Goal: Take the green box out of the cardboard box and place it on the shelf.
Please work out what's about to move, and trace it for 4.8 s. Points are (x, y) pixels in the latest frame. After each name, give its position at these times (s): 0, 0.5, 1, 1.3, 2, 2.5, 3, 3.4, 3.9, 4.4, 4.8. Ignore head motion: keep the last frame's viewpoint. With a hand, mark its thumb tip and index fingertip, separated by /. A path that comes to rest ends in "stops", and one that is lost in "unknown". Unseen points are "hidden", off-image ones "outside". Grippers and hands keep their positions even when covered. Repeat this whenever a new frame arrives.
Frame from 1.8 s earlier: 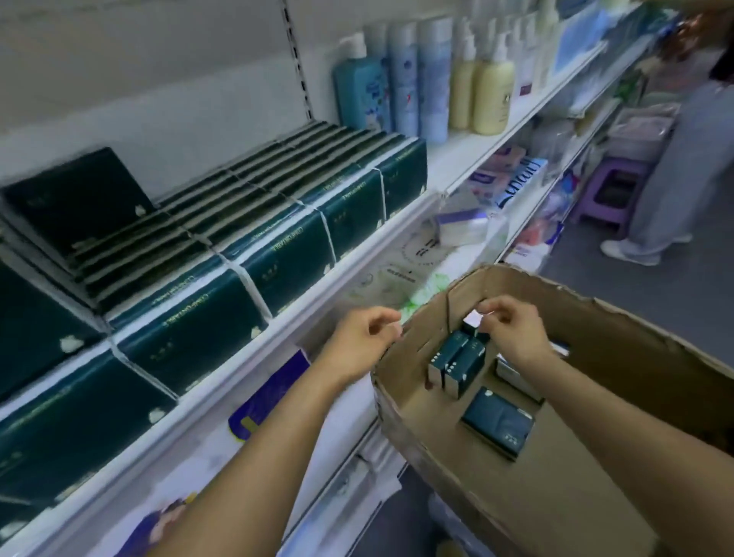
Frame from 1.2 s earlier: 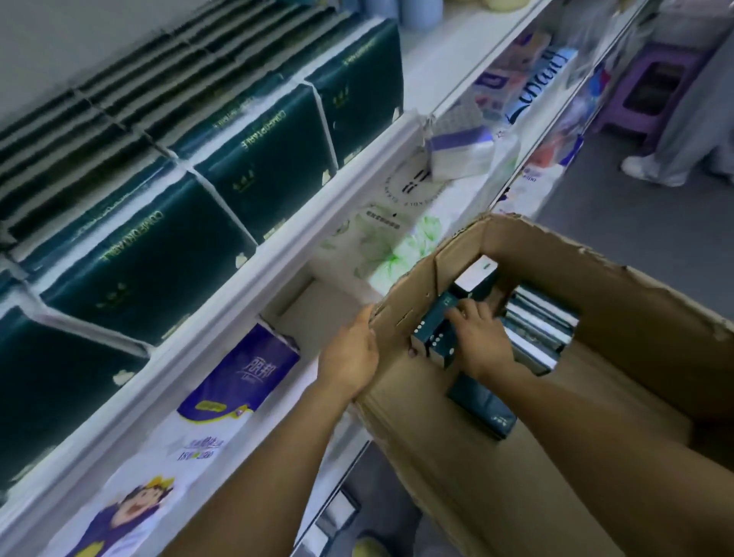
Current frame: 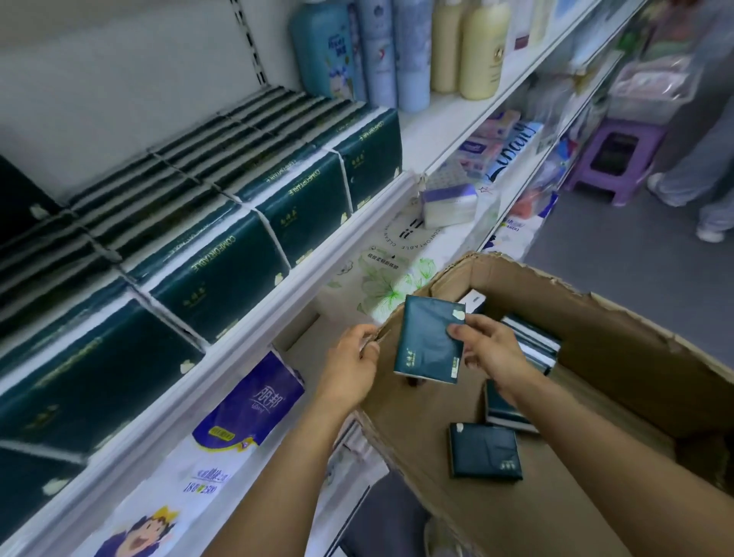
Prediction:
dark green tissue pack: (430, 339) (399, 265) (158, 160) (57, 178) (14, 214) (11, 208) (7, 202) stops
dark green tissue pack: (485, 451) (485, 451) (485, 451) (485, 451) (485, 451) (485, 451) (485, 451) (485, 451) (467, 452) (477, 477) (424, 355)
left hand: (375, 337)/(381, 325) (291, 310)/(291, 262) outside outside outside outside (344, 356)/(355, 334) (386, 384)/(364, 331) (377, 400)/(359, 342) (384, 391)/(362, 343) (352, 367)/(331, 333)
right hand: (450, 330)/(450, 323) (406, 297)/(402, 258) (169, 148)/(160, 153) (69, 182)/(60, 151) (21, 193)/(22, 175) (53, 158)/(45, 163) (390, 269)/(389, 283) (454, 407)/(453, 388) (469, 458)/(454, 408) (458, 447)/(474, 437) (448, 336)/(448, 346)

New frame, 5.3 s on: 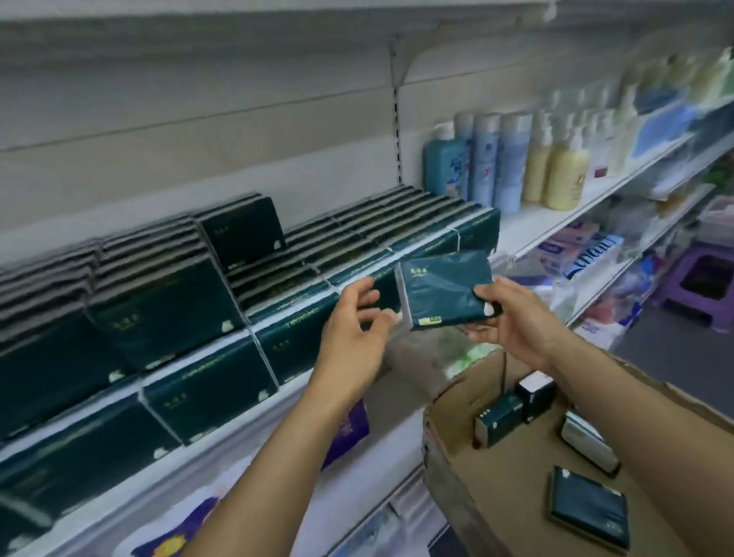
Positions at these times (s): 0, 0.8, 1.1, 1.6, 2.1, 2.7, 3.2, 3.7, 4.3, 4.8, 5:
dark green tissue pack: (447, 289) (259, 230) (257, 237) stops
dark green tissue pack: (499, 420) (499, 420) (499, 420) (499, 420) (499, 420) (499, 420) (499, 411) (506, 427) (494, 377) (455, 344) (439, 332)
left hand: (389, 306)/(374, 273) (223, 209)/(214, 188) (245, 213)/(233, 222) (252, 202)/(236, 191) (401, 258)/(402, 236) (452, 391)/(434, 358) (445, 403)/(444, 388) (449, 405)/(446, 386) (481, 382)/(477, 361) (436, 335)/(437, 346) (428, 307)/(424, 322)
right hand: (471, 292)/(466, 286) (290, 234)/(285, 222) (280, 236)/(277, 225) (282, 232)/(287, 215) (389, 224)/(384, 225) (502, 372)/(501, 372) (485, 414)/(487, 409) (513, 432)/(522, 400) (518, 364)/(492, 386) (481, 318)/(454, 331) (444, 305)/(435, 305)

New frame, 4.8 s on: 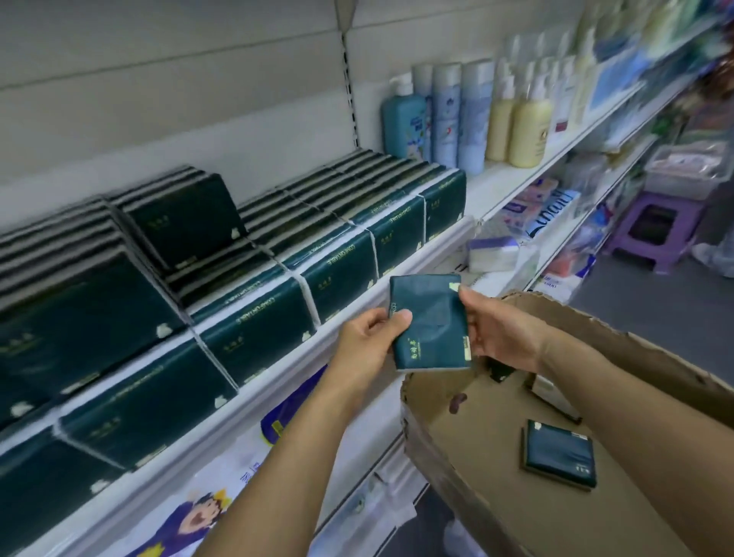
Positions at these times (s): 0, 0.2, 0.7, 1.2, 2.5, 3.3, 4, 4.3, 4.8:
dark green tissue pack: (429, 322) (411, 313) (255, 216) (200, 228) stops
dark green tissue pack: (560, 454) (560, 454) (560, 454) (560, 454) (560, 454) (554, 454) (488, 386) (463, 331) (324, 203)
left hand: (408, 314)/(411, 326) (398, 288)/(395, 304) (132, 166)/(125, 143) (160, 218)/(151, 194) (454, 373)/(442, 343) (441, 390)/(424, 341) (437, 372)/(430, 344) (409, 332)/(414, 317) (294, 265)/(288, 257)
right hand: (455, 293)/(427, 307) (415, 283)/(406, 283) (284, 209)/(282, 195) (225, 218)/(230, 202) (534, 366)/(530, 365) (538, 454)/(529, 407) (506, 377)/(503, 380) (492, 327)/(469, 319) (357, 217)/(356, 210)

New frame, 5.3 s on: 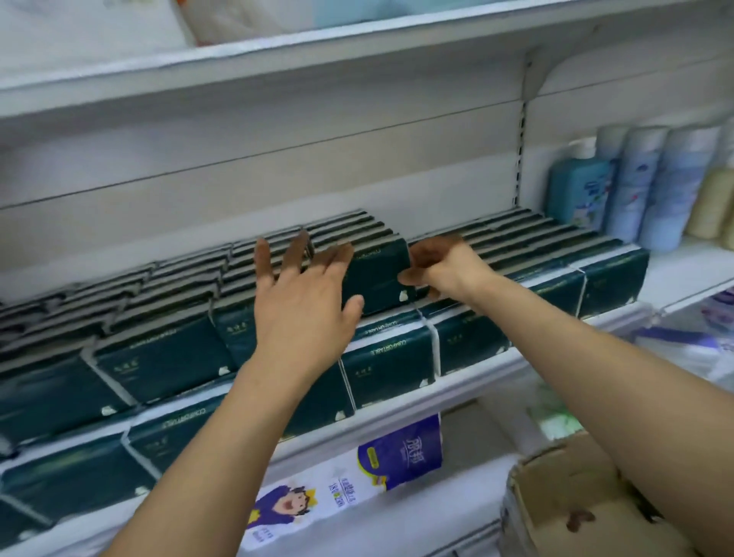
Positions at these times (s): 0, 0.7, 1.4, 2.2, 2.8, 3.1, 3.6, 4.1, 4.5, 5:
dark green tissue pack: (376, 277) (347, 275) (347, 275) (347, 275) (347, 275) (347, 275) (347, 275) (347, 275) (347, 275) hidden
dark green tissue pack: hidden hidden hidden outside (686, 452) (629, 410) (616, 465) (500, 310) (398, 281) (373, 289)
left hand: (363, 284)/(349, 235) (521, 302)/(527, 272) (603, 459)/(582, 401) (596, 463)/(579, 419) (626, 420)/(623, 437) (603, 408)/(588, 402) (632, 406)/(577, 390) (458, 257)/(447, 259) (352, 264)/(329, 233) (344, 298)/(337, 249)
right hand: (397, 278)/(399, 263) (509, 257)/(502, 266) (708, 529)/(715, 539) outside (711, 484)/(715, 470) (658, 470)/(682, 445) (617, 387)/(597, 373) (540, 321)/(531, 308) (431, 302)/(437, 284) (393, 296)/(393, 267)

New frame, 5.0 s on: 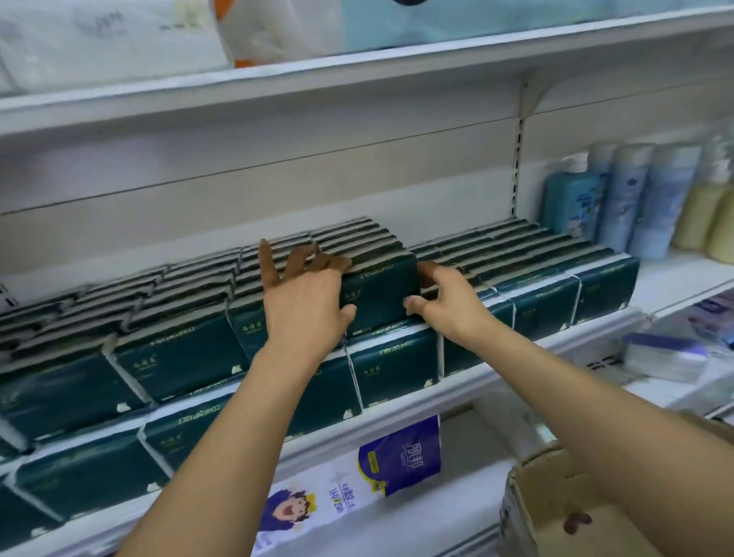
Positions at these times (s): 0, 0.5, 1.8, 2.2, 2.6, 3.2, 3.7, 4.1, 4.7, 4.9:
dark green tissue pack: hidden hidden (658, 500) (645, 482) (624, 485) (548, 307) (441, 232) (405, 239) (398, 239) (408, 233)
left hand: (355, 300)/(348, 253) (467, 290)/(470, 259) (566, 446)/(570, 427) (577, 446)/(578, 429) (643, 474)/(604, 421) (537, 310)/(494, 290) (393, 201)/(389, 188) (380, 207)/(386, 197) (390, 203)/(387, 201) (417, 205)/(417, 196)
right hand: (400, 300)/(399, 272) (500, 280)/(493, 263) (671, 501)/(657, 471) (665, 454)/(685, 469) (631, 434)/(625, 439) (581, 313)/(570, 296) (461, 223)/(467, 199) (427, 224)/(424, 206) (426, 225)/(427, 198) (448, 226)/(443, 210)

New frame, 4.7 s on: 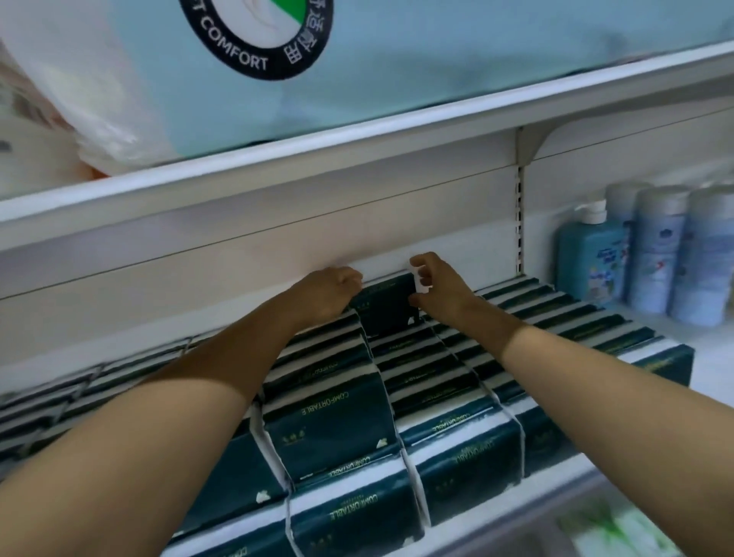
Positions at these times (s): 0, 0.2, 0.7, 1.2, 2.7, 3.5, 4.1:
dark green tissue pack: outside outside outside outside outside (485, 358) (400, 317)
left hand: (361, 281)/(362, 273) (388, 289)/(391, 274) (641, 481)/(647, 445) outside outside (403, 336)/(395, 314) (363, 294)/(370, 294)
right hand: (412, 299)/(412, 264) (434, 305)/(428, 285) (685, 433)/(668, 424) outside outside (525, 355)/(524, 332) (424, 314)/(425, 296)

